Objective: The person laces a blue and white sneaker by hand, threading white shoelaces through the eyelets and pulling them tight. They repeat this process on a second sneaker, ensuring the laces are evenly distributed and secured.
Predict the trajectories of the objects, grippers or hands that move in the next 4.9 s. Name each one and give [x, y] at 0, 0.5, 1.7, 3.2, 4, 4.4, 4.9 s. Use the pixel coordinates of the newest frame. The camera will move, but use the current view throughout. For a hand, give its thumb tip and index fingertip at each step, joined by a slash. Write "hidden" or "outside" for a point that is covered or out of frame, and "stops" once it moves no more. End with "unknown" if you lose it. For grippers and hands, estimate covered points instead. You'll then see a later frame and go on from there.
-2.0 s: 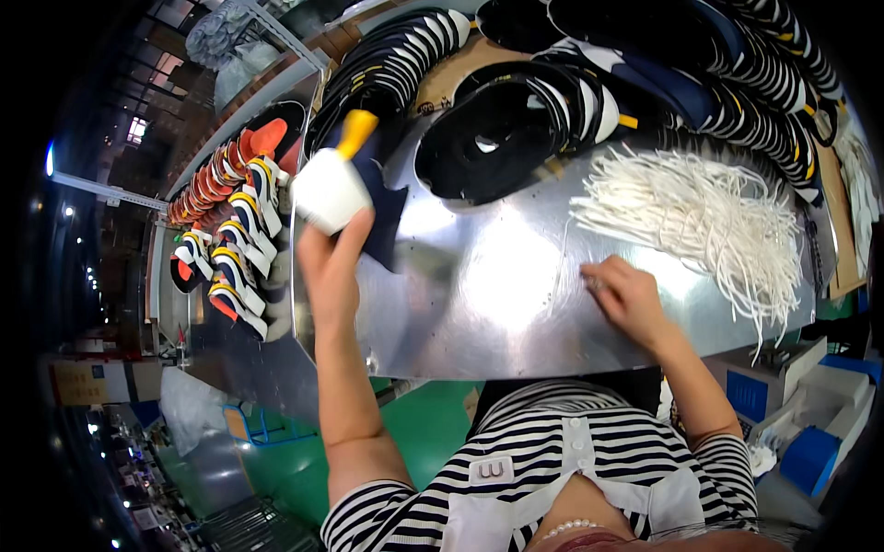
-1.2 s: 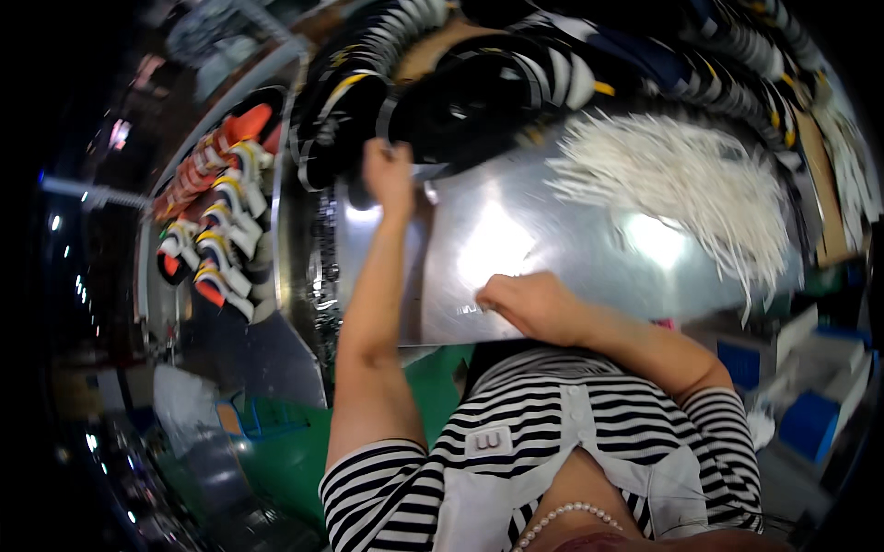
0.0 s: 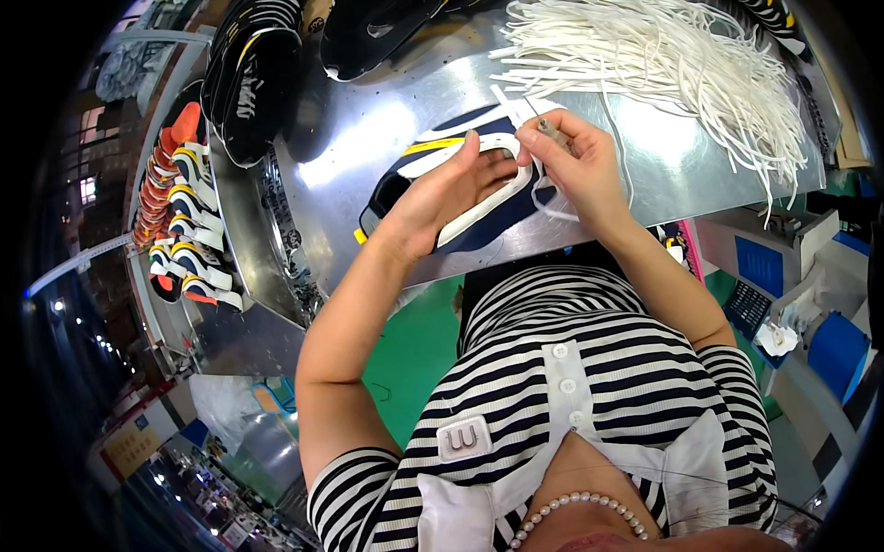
blue and white sneaker upper: [463, 177] [475, 163] [469, 182] [505, 162] [508, 164] [510, 162] [509, 175]
white shoelace: [541, 193] [508, 206] [553, 220] [567, 191] [555, 180] [535, 151] [545, 133]
small lacing awl with wrapped handle: [550, 132] [562, 191] [596, 137] [641, 284] [577, 153] [580, 187] [607, 148]
left hand: [471, 128]/[510, 149] [493, 160]/[507, 159] [470, 165]/[480, 166] [480, 188]/[466, 168] [530, 163]/[507, 169] [529, 160]/[506, 166] [523, 191]/[535, 163]
right hand: [522, 141]/[516, 142] [530, 197]/[533, 193] [557, 162]/[562, 123] [624, 290]/[625, 279] [563, 152]/[569, 148] [558, 186]/[566, 182] [538, 171]/[552, 163]

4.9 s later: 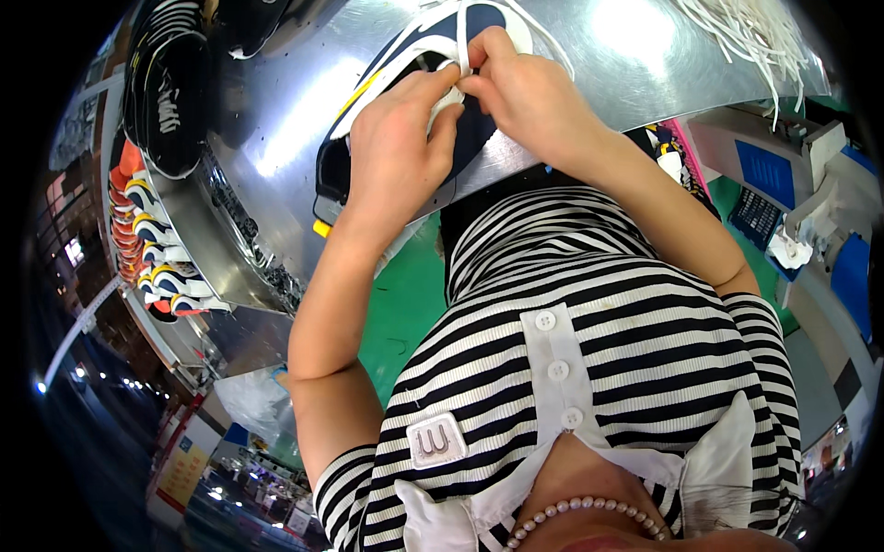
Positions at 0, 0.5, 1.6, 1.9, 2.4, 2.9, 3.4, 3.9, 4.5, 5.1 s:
blue and white sneaker upper: [414, 99] [374, 90] [374, 100] [384, 107] [447, 82] [411, 91] [405, 89] stops
white shoelace: [464, 41] [482, 100] [481, 141] [482, 143] [306, 145] [437, 67] [446, 49] [411, 30] [405, 42] [402, 63]
small lacing awl with wrapped handle: [544, 38] outside [547, 21] [549, 37] [618, 20] [571, 20] outside outside outside [488, 6]
left hand: [454, 114]/[459, 79] [409, 105]/[414, 91] [432, 85]/[431, 86] [425, 81]/[430, 76] [183, 249]/[180, 253] [433, 75]/[422, 65] [417, 64]/[407, 58] [413, 50]/[399, 31] [369, 30]/[365, 26] [336, 38]/[346, 37]
right hand: [469, 87]/[485, 74] [521, 14]/[538, 6] [492, 52]/[538, 29] [505, 64]/[547, 52] [575, 20]/[607, 18] [534, 31]/[556, 17] outside [409, 6]/[404, 21] [435, 11]/[421, 7] [497, 97]/[498, 86]

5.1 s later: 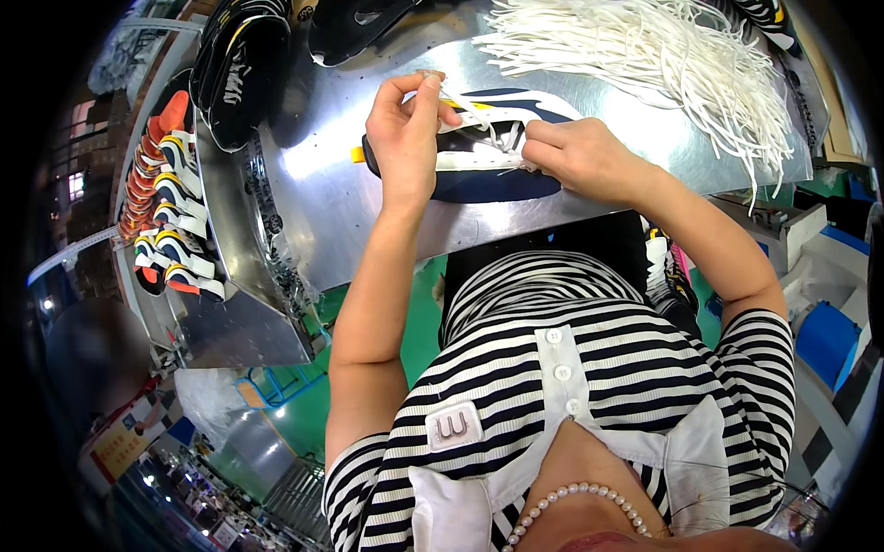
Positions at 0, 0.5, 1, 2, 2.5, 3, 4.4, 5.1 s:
blue and white sneaker upper: [472, 146] [480, 152] [521, 163] [477, 159] [477, 159] [481, 154] [489, 154] [487, 165]
white shoelace: [472, 119] [348, 175] [542, 172] [528, 185] [525, 187] [527, 181] [534, 171] [509, 170]
small lacing awl with wrapped handle: [551, 94] [554, 106] [596, 66] [536, 141] [565, 154] [549, 107] [548, 190] hidden
left hand: [430, 80]/[435, 81] [168, 287]/[164, 265] [502, 147]/[507, 132] [501, 141]/[496, 146] [499, 150]/[496, 153] [502, 151]/[504, 154] [506, 183]/[480, 165] [518, 204]/[503, 190]
right hand: [535, 167]/[538, 158] [539, 114]/[536, 96] [572, 71]/[546, 69] [512, 148]/[520, 112] [542, 154]/[542, 146] [536, 114]/[530, 102] [544, 192]/[549, 184] [519, 178]/[529, 167]

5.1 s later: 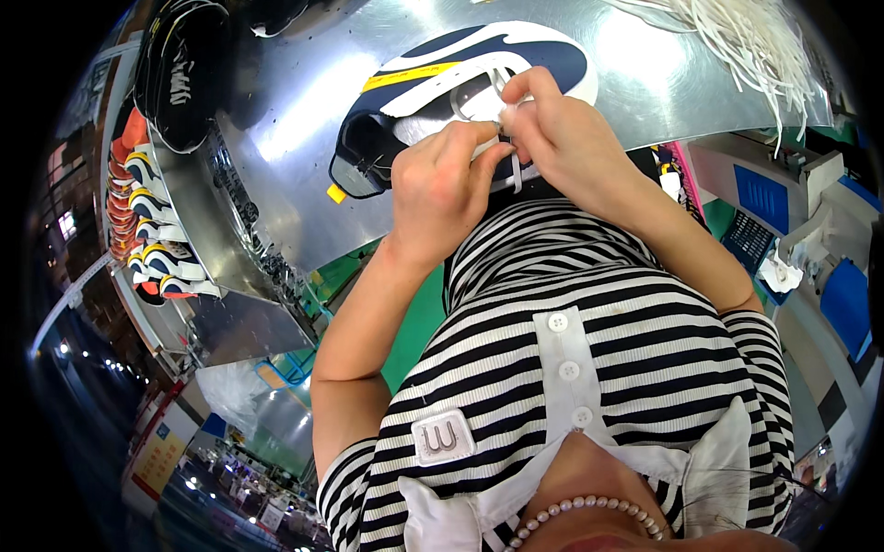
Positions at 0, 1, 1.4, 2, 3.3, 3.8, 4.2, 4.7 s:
blue and white sneaker upper: [463, 108] [467, 122] [464, 127] [492, 133] [469, 134] [480, 120] [491, 118] [482, 114]
white shoelace: [490, 110] [525, 157] [520, 165] [553, 130] [519, 140] [475, 123] [533, 124] [522, 105]
small lacing awl with wrapped handle: hidden [526, 134] [525, 136] [683, 26] [547, 112] [549, 85] [550, 65] [542, 38]
left hand: [507, 149]/[486, 135] [511, 180]/[497, 175] [511, 178]/[491, 174] [519, 188]/[499, 162] [476, 121]/[441, 87] [483, 132]/[461, 79] [481, 112]/[459, 75] [437, 111]/[411, 80]
right hand: [504, 118]/[515, 104] [520, 152]/[505, 138] [518, 158]/[503, 143] [610, 28]/[604, 3] [521, 120]/[531, 101] [478, 117]/[481, 85] [530, 70]/[538, 53] [518, 44]/[517, 28]

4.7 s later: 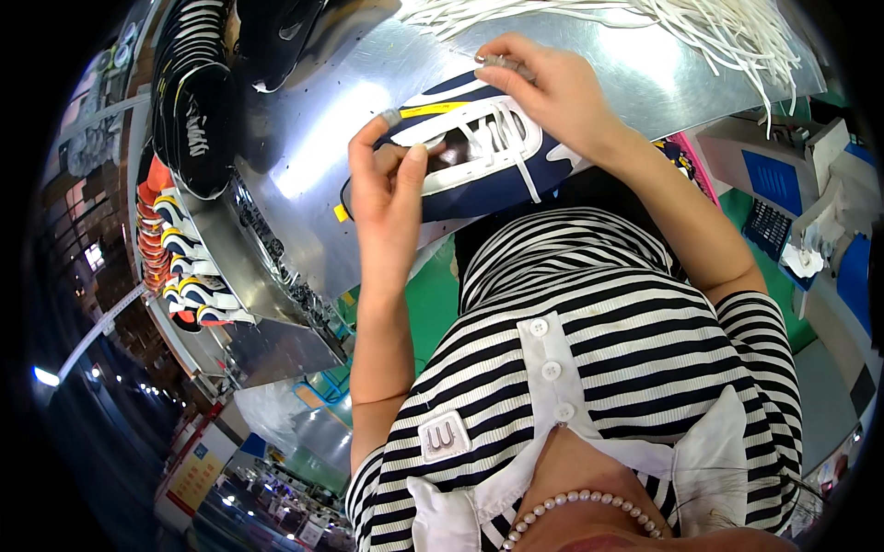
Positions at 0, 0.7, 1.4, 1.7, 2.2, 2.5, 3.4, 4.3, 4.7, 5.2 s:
blue and white sneaker upper: [463, 149] [470, 113] [461, 117] [455, 113] [465, 118] [468, 124] [467, 150] [446, 161] stops
white shoelace: [497, 135] [523, 124] [501, 96] [503, 91] [512, 95] [499, 111] hidden [489, 144] [489, 143] [477, 157]
small lacing awl with wrapped handle: [508, 66] [567, 215] [533, 83] [538, 81] [562, 133] hidden hidden [493, 99] [525, 118] [512, 108]
left hand: [421, 153]/[396, 127] [490, 149]/[473, 131] [505, 135]/[476, 112] [508, 129]/[479, 117] [510, 135]/[487, 128] [512, 154]/[496, 149] [498, 180]/[486, 170] [469, 136]/[427, 119] [465, 139]/[424, 120] [434, 141]/[418, 120]
right hand: [485, 78]/[485, 61] [548, 237]/[549, 240] [503, 90]/[508, 77] [507, 88]/[518, 67] [542, 133]/[553, 128] [515, 134]/[529, 130] unknown

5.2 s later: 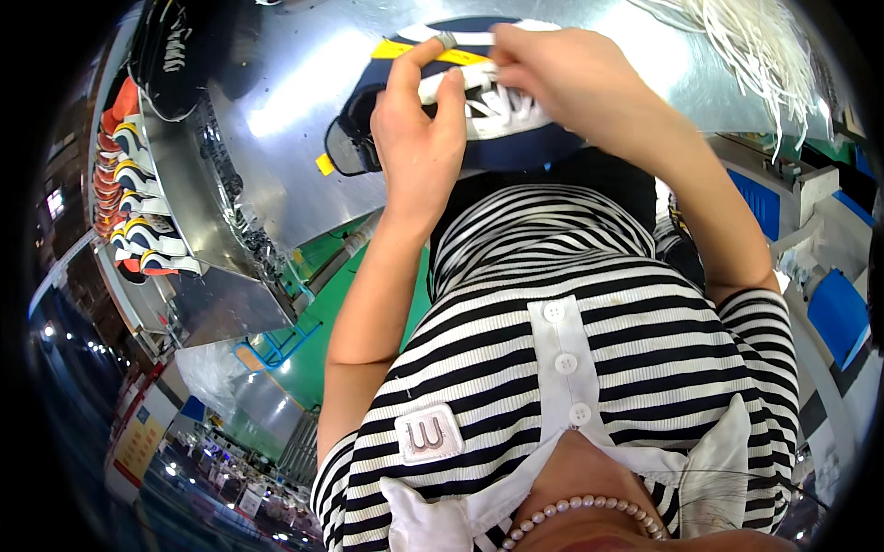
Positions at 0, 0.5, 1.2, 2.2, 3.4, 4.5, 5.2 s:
blue and white sneaker upper: [467, 99] [468, 90] [489, 83] [461, 88] [476, 100] [476, 109] [468, 115]
white shoelace: [500, 102] [504, 90] [502, 78] [493, 77] [525, 94] [514, 106] [506, 109]
small lacing awl with wrapped handle: [553, 61] [538, 51] [527, 158] [532, 84] [579, 40] [557, 63] [561, 115]
left hand: [456, 76]/[440, 50] [471, 82]/[415, 30] [461, 43]/[443, 30] [487, 113]/[462, 97] [491, 161]/[469, 141] [486, 143]/[465, 119] [486, 165]/[469, 152]
right hand: [504, 66]/[506, 50] [518, 50]/[515, 38] [500, 164]/[493, 152] [499, 90]/[505, 83] [549, 37]/[546, 30] [524, 82]/[526, 68] [537, 131]/[529, 117]

